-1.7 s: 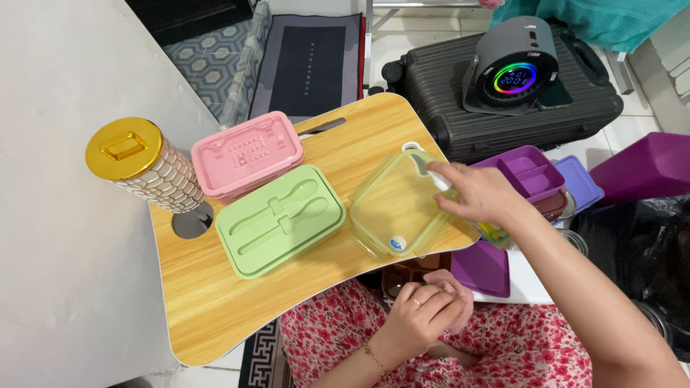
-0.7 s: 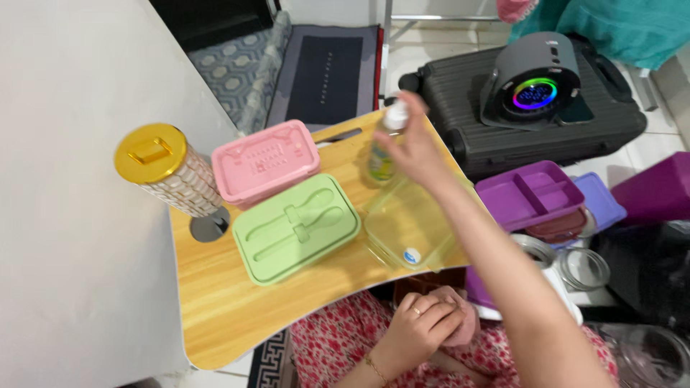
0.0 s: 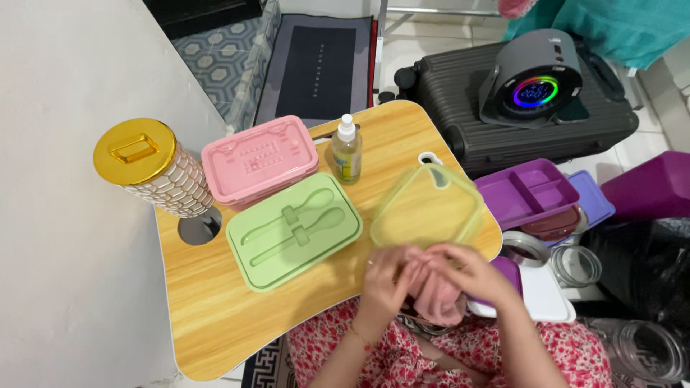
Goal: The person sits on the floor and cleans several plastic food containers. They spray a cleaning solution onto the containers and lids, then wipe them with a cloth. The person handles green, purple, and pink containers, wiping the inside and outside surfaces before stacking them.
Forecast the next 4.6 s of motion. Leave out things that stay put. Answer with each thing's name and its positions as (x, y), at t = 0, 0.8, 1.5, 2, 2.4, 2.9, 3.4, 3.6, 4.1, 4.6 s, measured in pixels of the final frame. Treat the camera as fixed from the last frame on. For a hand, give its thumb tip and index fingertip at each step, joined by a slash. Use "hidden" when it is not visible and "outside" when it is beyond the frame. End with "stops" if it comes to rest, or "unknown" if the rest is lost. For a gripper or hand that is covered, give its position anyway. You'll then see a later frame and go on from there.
pink cloth: (437, 293) (445, 239) (452, 238) (425, 261) (454, 230) (447, 262) (463, 253) (452, 257) (465, 250) (493, 307)
left hand: (416, 268)/(404, 247) (427, 276)/(389, 230) (427, 276)/(393, 231) (421, 272)/(387, 228) (428, 270)/(393, 221) (429, 274)/(391, 221) (431, 277)/(393, 221) (431, 273)/(395, 222) (431, 276)/(396, 227) (439, 292)/(426, 242)
right hand: (437, 264)/(427, 251) (430, 182)/(428, 162) (427, 190)/(419, 165) (417, 249)/(409, 223) (441, 183)/(440, 159) (453, 243)/(434, 226) (416, 237)/(406, 213) (444, 241)/(428, 220) (418, 229)/(409, 202) (533, 295)/(523, 292)

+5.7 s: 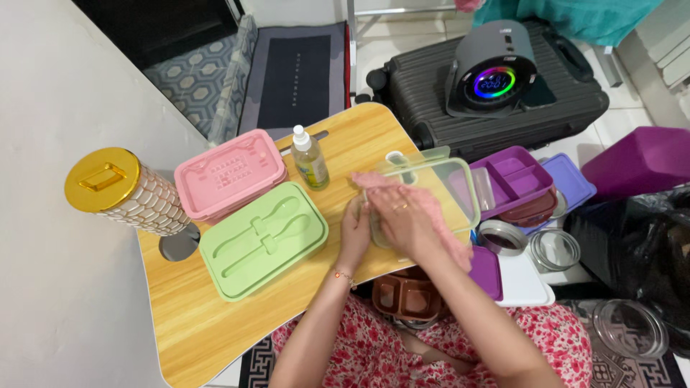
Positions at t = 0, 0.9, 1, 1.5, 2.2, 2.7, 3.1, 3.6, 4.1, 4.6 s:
pink cloth: (431, 217) (428, 234) (433, 242) (449, 251) (425, 248) (422, 240) (411, 262) (437, 242) (449, 229) (518, 300)
translucent green lid: (425, 200) (425, 207) (421, 206) (419, 204) (419, 208) (418, 204) (420, 208) (416, 203) (418, 206) (449, 239)
left hand: (366, 202)/(371, 193) (364, 204)/(366, 194) (364, 203)/(369, 195) (364, 201)/(371, 192) (369, 203)/(374, 194) (364, 201)/(368, 193) (367, 202)/(371, 195) (365, 203)/(368, 194) (365, 206)/(368, 200) (394, 252)/(394, 240)
right hand: (384, 217)/(374, 190) (379, 237)/(374, 205) (383, 249)/(378, 216) (452, 234)/(457, 214) (436, 197)/(436, 184) (391, 241)/(389, 238) (445, 240)/(446, 235) (446, 210)/(450, 193) (416, 254)/(403, 245) (576, 262)/(536, 258)

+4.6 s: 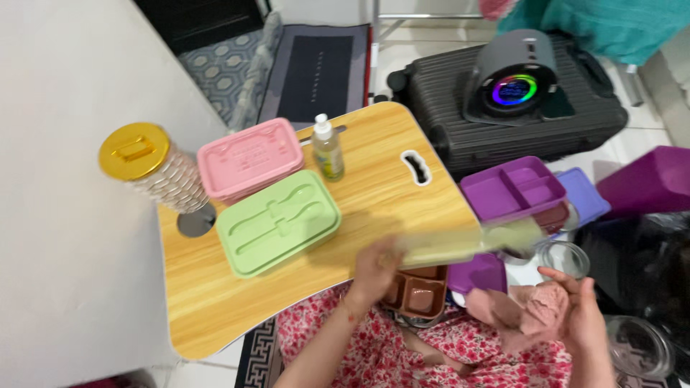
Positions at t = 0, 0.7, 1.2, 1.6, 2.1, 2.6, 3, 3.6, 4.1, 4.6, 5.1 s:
pink cloth: (522, 313) (375, 260) (360, 250) (364, 263) (366, 272) (365, 280) (359, 279) (340, 258) (343, 260) (343, 265) (343, 268)
translucent green lid: (458, 244) (277, 224) (271, 218) (280, 226) (285, 231) (279, 233) (282, 234) (278, 228) (285, 232) (291, 235) (289, 237)
green lunch box with cutlery tray: (278, 223) (278, 223) (278, 223) (280, 231) (284, 236) (279, 238) (282, 239) (279, 232) (286, 236) (291, 239) (289, 241)
left hand: (402, 253)/(403, 241) (208, 253)/(207, 229) (206, 254)/(198, 223) (214, 249)/(216, 229) (226, 241)/(215, 223) (223, 244)/(209, 235) (229, 248)/(214, 238) (275, 284)/(228, 230) (278, 270)/(239, 231) (310, 200)/(291, 201) (303, 220)/(277, 195)
right hand: (584, 279)/(543, 272) (345, 219)/(345, 183) (325, 202)/(326, 182) (339, 218)/(339, 199) (343, 229)/(345, 209) (337, 231)/(340, 213) (331, 244)/(337, 217) (314, 268)/(336, 212) (321, 269)/(340, 215) (323, 271)/(347, 218) (326, 272)/(348, 219)

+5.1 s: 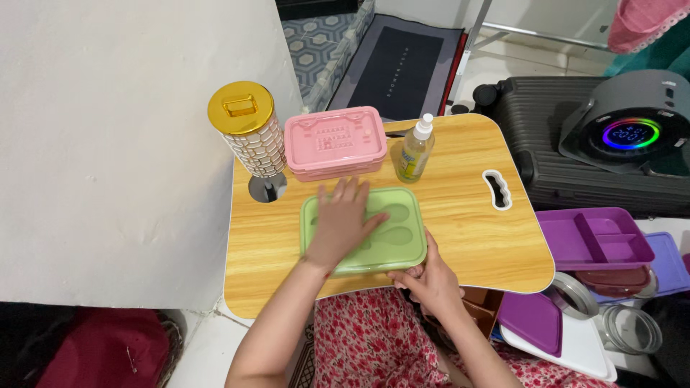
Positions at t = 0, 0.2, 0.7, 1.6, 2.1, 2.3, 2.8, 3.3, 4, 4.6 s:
pink cloth: (410, 276) (416, 276) (416, 286) (419, 291) (420, 289) stops
translucent green lid: (363, 230) (365, 230) (361, 234) (343, 120) (337, 119) (337, 119) (344, 112) (340, 117) stops
green lunch box with cutlery tray: (363, 234) (365, 234) (361, 238) (343, 132) stops
left hand: (385, 217)/(363, 185) (349, 266)/(328, 216) (342, 287)/(310, 237) (328, 163)/(294, 124) (316, 165)/(288, 141) (325, 165)/(286, 136) (325, 160)/(295, 135) (332, 170)/(291, 144) (278, 172)/(235, 163) (281, 168)/(226, 160)
right hand: (392, 275)/(426, 227) (394, 274)/(428, 226) (397, 278)/(425, 228) (417, 270)/(418, 247) (419, 269)/(418, 247) stops

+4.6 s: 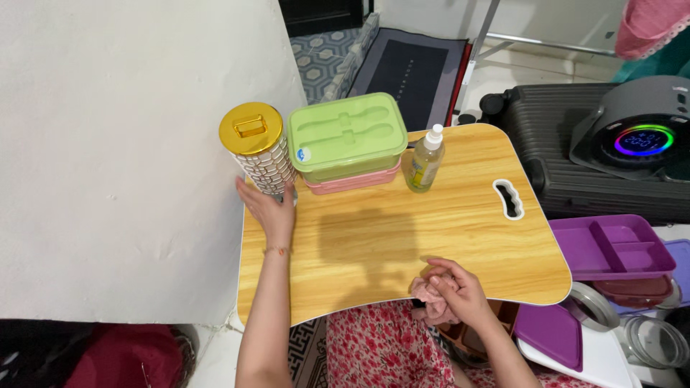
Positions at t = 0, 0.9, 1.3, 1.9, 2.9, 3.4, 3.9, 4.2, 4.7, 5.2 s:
small spray bottle with white nozzle: (426, 162) (426, 162) (426, 162) (426, 162) (426, 162) (426, 162) (429, 166) (617, 246) (507, 262) (492, 262)
pink cloth: (433, 300) (475, 289) (468, 244) (582, 320) (597, 334) (502, 242) (486, 277) stops
purple divided container: (610, 247) (610, 247) (610, 247) (610, 247) (529, 241) (509, 254) (505, 230) (488, 207) (465, 201) (467, 201)
left hand: (291, 183)/(238, 177) (429, 246)/(424, 213) (421, 240)/(421, 213) (422, 239)/(423, 221) (488, 250)/(477, 212) (464, 228)/(463, 207) (453, 232)/(449, 204) (453, 234)/(444, 213) (426, 194)/(420, 177) (427, 196)/(418, 175)
right hand: (432, 280)/(429, 262) (489, 252)/(489, 240) (434, 266)/(435, 237) (621, 298)/(626, 285) (537, 313)/(532, 296) (494, 205)/(509, 187) (429, 182)/(453, 146) (644, 247)/outside (496, 250)/(515, 213) (483, 231)/(498, 200)

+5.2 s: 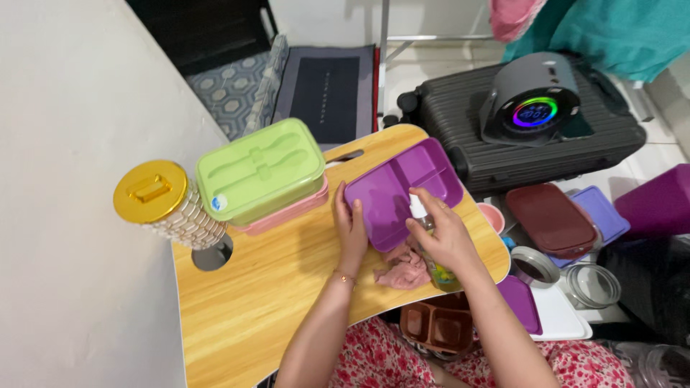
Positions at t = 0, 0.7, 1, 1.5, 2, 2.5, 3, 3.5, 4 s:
small spray bottle with white nozzle: (432, 246) (429, 245) (432, 248) (430, 251) (452, 279) (499, 258) (485, 229) (444, 251) (463, 129)
purple divided container: (402, 193) (401, 193) (401, 194) (400, 193) (402, 196) (404, 201) (404, 200) (402, 194) (411, 207)
left hand: (356, 200)/(344, 183) (355, 200)/(343, 182) (354, 200)/(344, 183) (353, 200)/(343, 184) (355, 201)/(344, 185) (356, 206)/(346, 189) (357, 204)/(346, 187) (356, 201)/(345, 184) (378, 216)/(358, 192)
right hand: (411, 222)/(416, 190) (408, 219)/(413, 190) (412, 223)/(417, 194) (411, 233)/(416, 201) (429, 256)/(434, 227) (485, 231)/(500, 203) (471, 200)/(486, 171) (427, 248)/(429, 218) (463, 124)/(489, 94)

